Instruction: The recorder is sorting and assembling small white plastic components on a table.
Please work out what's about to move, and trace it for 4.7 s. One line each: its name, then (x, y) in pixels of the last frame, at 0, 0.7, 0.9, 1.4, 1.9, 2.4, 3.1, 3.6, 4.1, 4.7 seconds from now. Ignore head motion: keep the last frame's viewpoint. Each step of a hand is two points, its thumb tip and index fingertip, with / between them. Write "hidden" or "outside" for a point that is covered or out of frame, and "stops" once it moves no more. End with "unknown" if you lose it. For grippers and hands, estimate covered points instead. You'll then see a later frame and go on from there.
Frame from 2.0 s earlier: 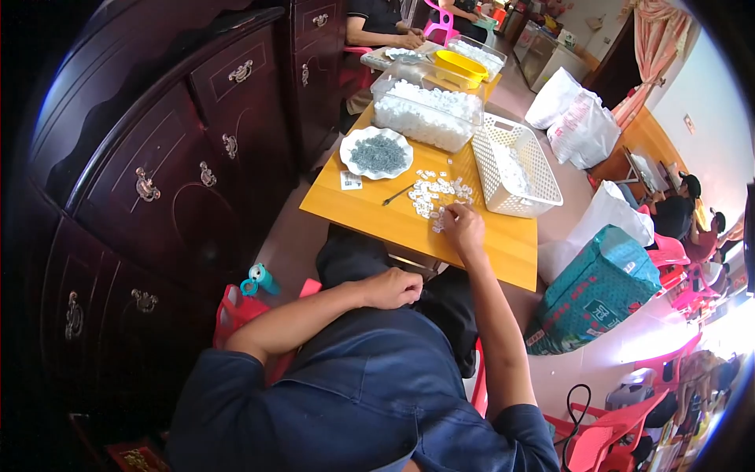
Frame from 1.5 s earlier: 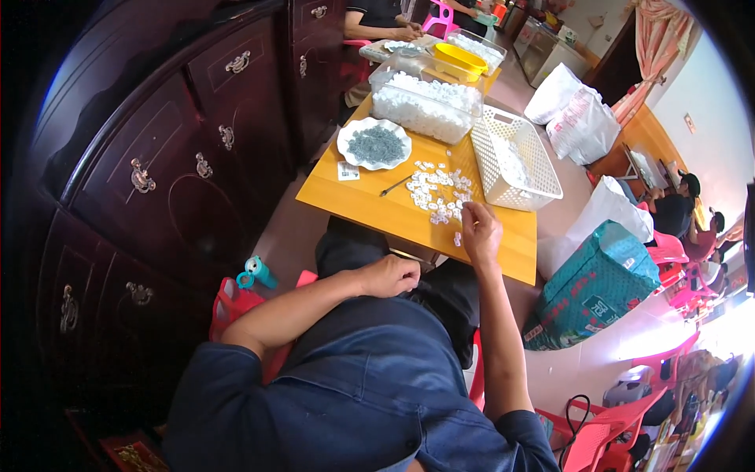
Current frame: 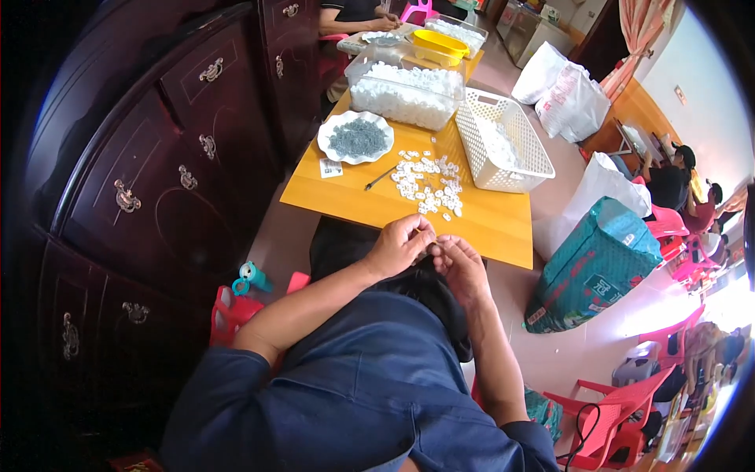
small white plastic component: (435, 241) (428, 248) (427, 248) (424, 245) (424, 249) (423, 246) (421, 248) (420, 250) (431, 243) (477, 229)
left hand: (430, 232)/(427, 236) (427, 240)/(423, 245) (425, 241)/(420, 246) (423, 241)/(419, 246) (425, 243)/(421, 248) (421, 240)/(419, 244) (416, 246)/(416, 248) (418, 248)/(417, 250) (412, 232)/(416, 231) (451, 211)/(456, 207)
right hand: (447, 244)/(441, 240) (433, 248)/(427, 249) (431, 250)/(426, 252) (425, 249)/(422, 252) (426, 250)/(423, 253) (428, 247)/(423, 247) (424, 251)/(424, 248) (423, 252)/(422, 251) (434, 244)/(433, 243) (481, 230)/(480, 227)

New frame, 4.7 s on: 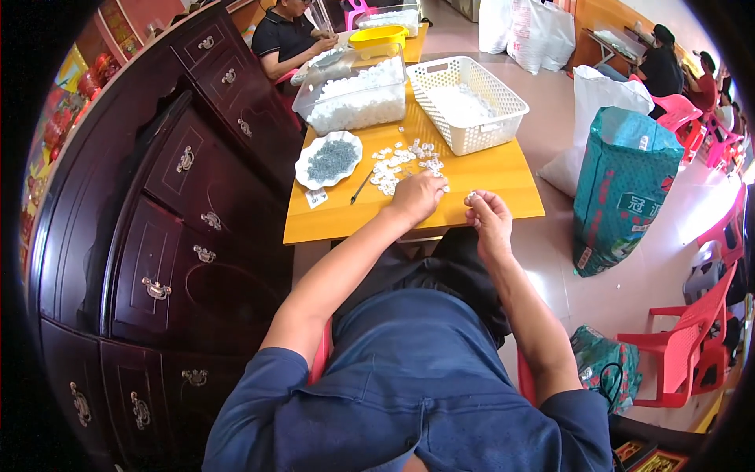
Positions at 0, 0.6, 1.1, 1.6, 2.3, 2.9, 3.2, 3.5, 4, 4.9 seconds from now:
small white plastic component: (471, 197) (468, 198) (470, 202) (462, 202) (441, 218) (433, 227) (432, 227) (428, 227) stops
small white plastic cover piece: hidden hidden hidden (460, 237) (418, 216) (424, 222) (426, 224) (427, 227) hidden hidden
left hand: (441, 190)/(445, 184) (452, 182)/(447, 182) (474, 244)/(476, 238) (462, 241)/(469, 233) (421, 224)/(418, 210) (425, 229)/(425, 215) (427, 230)/(427, 217) (429, 232)/(430, 220) stops
right hand: (474, 196)/(473, 194) (471, 199)/(471, 196) (473, 204)/(473, 201) (465, 202)/(466, 199) (447, 218)/(445, 214) (439, 226)/(436, 223) (438, 227)/(436, 225) (437, 228)/(435, 227) (435, 230)/(432, 232) (438, 222)/(430, 228)

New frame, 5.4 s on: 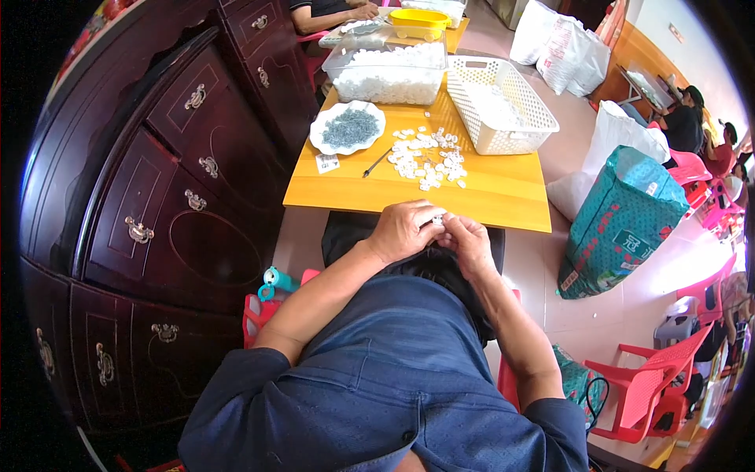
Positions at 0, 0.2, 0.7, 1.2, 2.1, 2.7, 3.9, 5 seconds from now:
small white plastic component: (438, 221) (438, 219) (435, 218) (467, 211) (489, 190) stops
left hand: (442, 225)/(442, 214) (443, 223)/(443, 214) (438, 224)/(441, 212) (421, 183)/(419, 178) (421, 164)/(418, 163) (443, 203)/(439, 202) (436, 209)/(434, 209) (435, 209)/(433, 213)
right hand: (447, 216)/(438, 223) (447, 216)/(437, 225) (445, 217)/(438, 226) (472, 206)/(466, 217) (496, 181)/(503, 183) (456, 197)/(447, 206) (444, 203)/(439, 214) (443, 204)/(442, 219)

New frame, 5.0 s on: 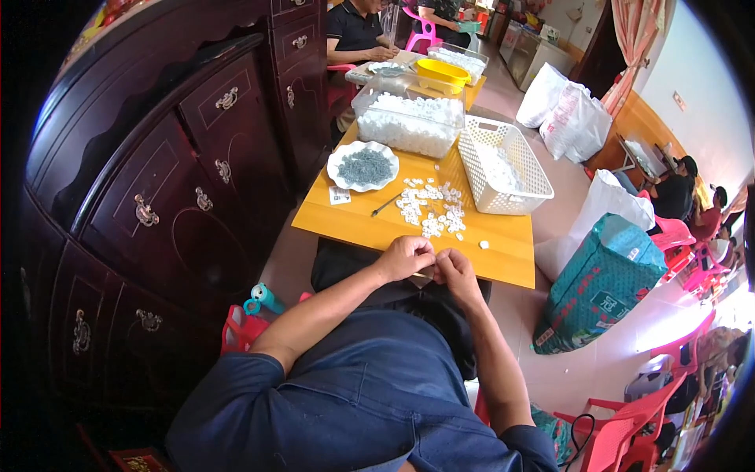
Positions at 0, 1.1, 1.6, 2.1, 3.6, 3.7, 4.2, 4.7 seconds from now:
right hand: (441, 253)/(437, 266) (431, 213)/(435, 213) (429, 222)/(433, 219) (445, 227)/(447, 224) (438, 238)/(442, 235) (444, 236)/(446, 234) (445, 256)/(442, 254) (440, 259)/(438, 256)

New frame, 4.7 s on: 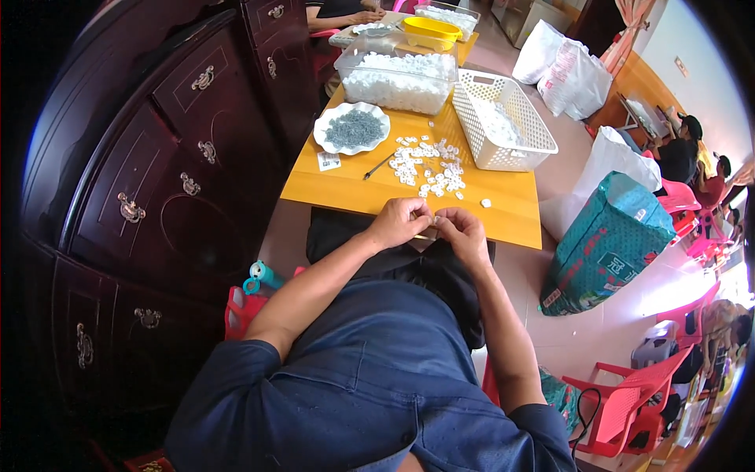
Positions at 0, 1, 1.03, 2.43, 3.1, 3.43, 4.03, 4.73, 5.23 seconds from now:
small white plastic cover piece: hidden hidden hidden (417, 199) (421, 213) (422, 214) (423, 215) (427, 219) hidden
left hand: (429, 220)/(427, 220) (429, 220)/(426, 220) (429, 220)/(427, 220) (415, 203)/(420, 195) (421, 218)/(426, 207) (420, 219)/(427, 207) (422, 221)/(429, 208) (424, 223)/(432, 212) (425, 226)/(434, 217)

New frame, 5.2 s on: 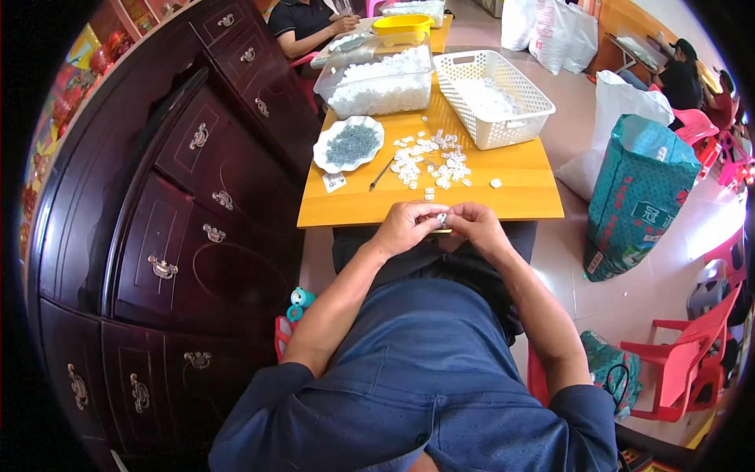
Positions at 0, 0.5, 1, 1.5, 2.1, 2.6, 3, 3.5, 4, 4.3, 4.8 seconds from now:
small white plastic component: (442, 217) (439, 212) (441, 217) (441, 217) (458, 205) hidden hidden hidden hidden (499, 192) (499, 192)
left hand: (440, 221)/(446, 210) (444, 223)/(443, 202) (447, 224)/(445, 208) (446, 222)/(445, 210) (436, 209)/(434, 198) (421, 174)/(420, 172) (423, 171)/(420, 172) (408, 220)/(406, 224) (428, 233)/(424, 234) (422, 222)/(419, 221) (424, 224)/(421, 224)
right hand: (447, 218)/(446, 220) (445, 210)/(443, 218) (450, 210)/(445, 223) (449, 209)/(448, 224) (465, 200)/(461, 208) (510, 186)/(511, 188) (511, 186)/(513, 190) (511, 189)/(516, 193) (475, 189)/(479, 183) (434, 187)/(437, 180) (437, 182)/(444, 179)

